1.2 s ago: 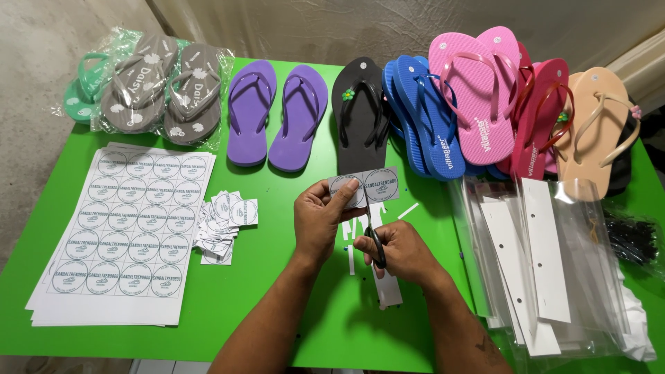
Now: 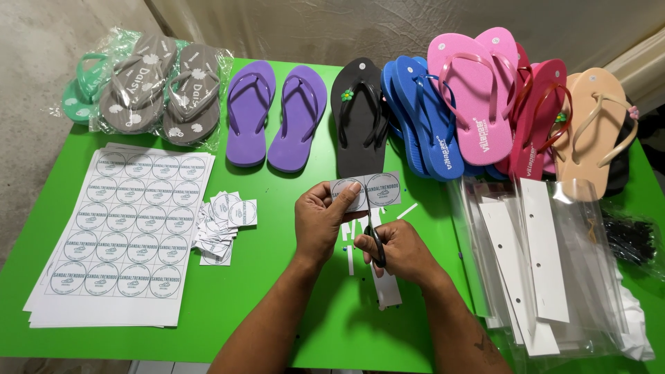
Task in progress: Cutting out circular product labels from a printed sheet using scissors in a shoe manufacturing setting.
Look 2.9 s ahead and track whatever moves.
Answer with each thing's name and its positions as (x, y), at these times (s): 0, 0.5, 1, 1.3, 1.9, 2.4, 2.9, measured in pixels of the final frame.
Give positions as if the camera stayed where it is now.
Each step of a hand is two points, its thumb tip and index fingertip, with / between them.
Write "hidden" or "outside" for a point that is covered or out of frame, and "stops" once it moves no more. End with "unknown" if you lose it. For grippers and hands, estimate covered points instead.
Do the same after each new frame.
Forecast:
black-handled scissors: (373, 232) (373, 232) (375, 232) (375, 231) (377, 228) (377, 227) (415, 210)
paper label with round logo: (383, 189) (385, 191) (386, 193) (388, 193) (394, 196) (384, 209) (384, 209)
right hand: (352, 235)/(367, 263) (352, 235)/(367, 263) (353, 233)/(367, 261) (354, 233)/(368, 261) (356, 231)/(370, 258) (355, 229)/(371, 258) (381, 214)/(394, 199)

